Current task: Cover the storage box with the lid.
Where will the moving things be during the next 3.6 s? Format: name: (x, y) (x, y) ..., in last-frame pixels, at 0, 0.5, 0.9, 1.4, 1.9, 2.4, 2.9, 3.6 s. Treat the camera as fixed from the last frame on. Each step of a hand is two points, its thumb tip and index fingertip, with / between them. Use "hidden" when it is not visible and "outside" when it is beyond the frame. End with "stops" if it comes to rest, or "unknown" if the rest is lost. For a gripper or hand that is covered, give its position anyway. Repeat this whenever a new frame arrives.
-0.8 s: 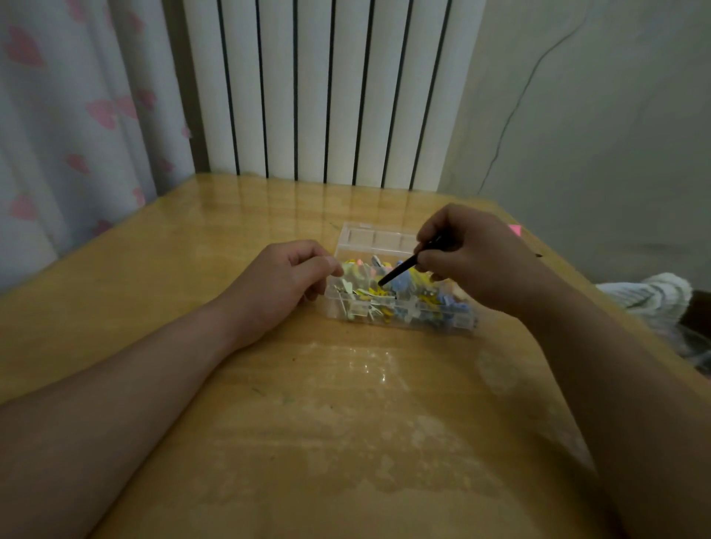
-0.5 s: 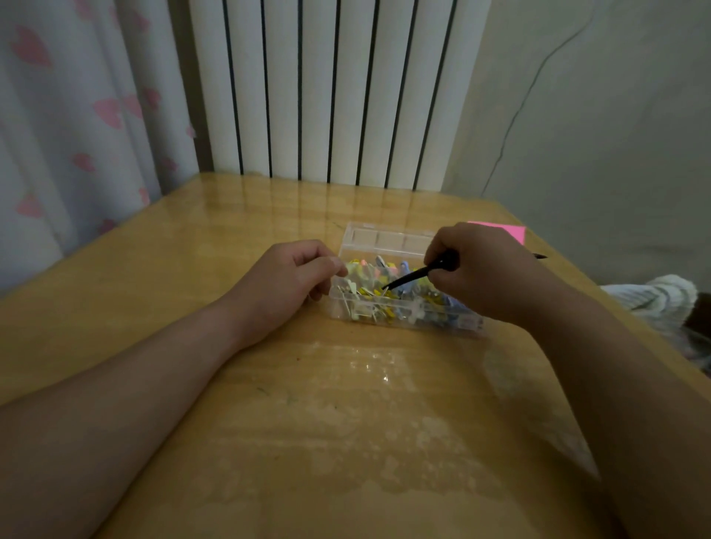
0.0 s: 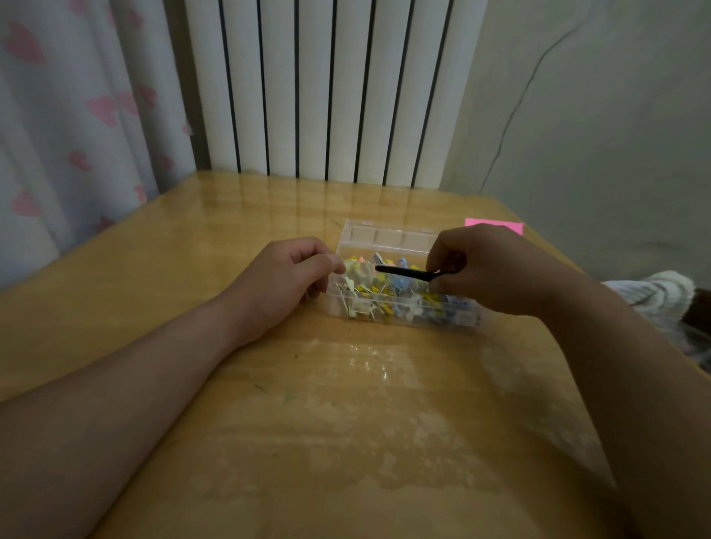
black hair clip: (413, 273) (419, 283) (420, 285) (427, 286) stops
clear plastic storage box with hinged lid: (400, 283) (400, 283) (400, 283) (400, 283) (404, 282) (408, 275) (412, 285) (289, 259)
left hand: (332, 258)/(341, 274) (332, 259)/(341, 275) (333, 259)/(341, 277) (317, 241)/(324, 240) (342, 229)/(338, 251) (329, 214)/(343, 229) (358, 254)/(366, 248) (264, 287)/(244, 238)
right hand: (432, 287)/(431, 271) (433, 289)/(433, 278) (433, 293)/(437, 282) (472, 220)/(481, 239) (471, 245)/(461, 247) (487, 234)/(473, 232) (485, 277)/(476, 262) (310, 287)/(338, 262)

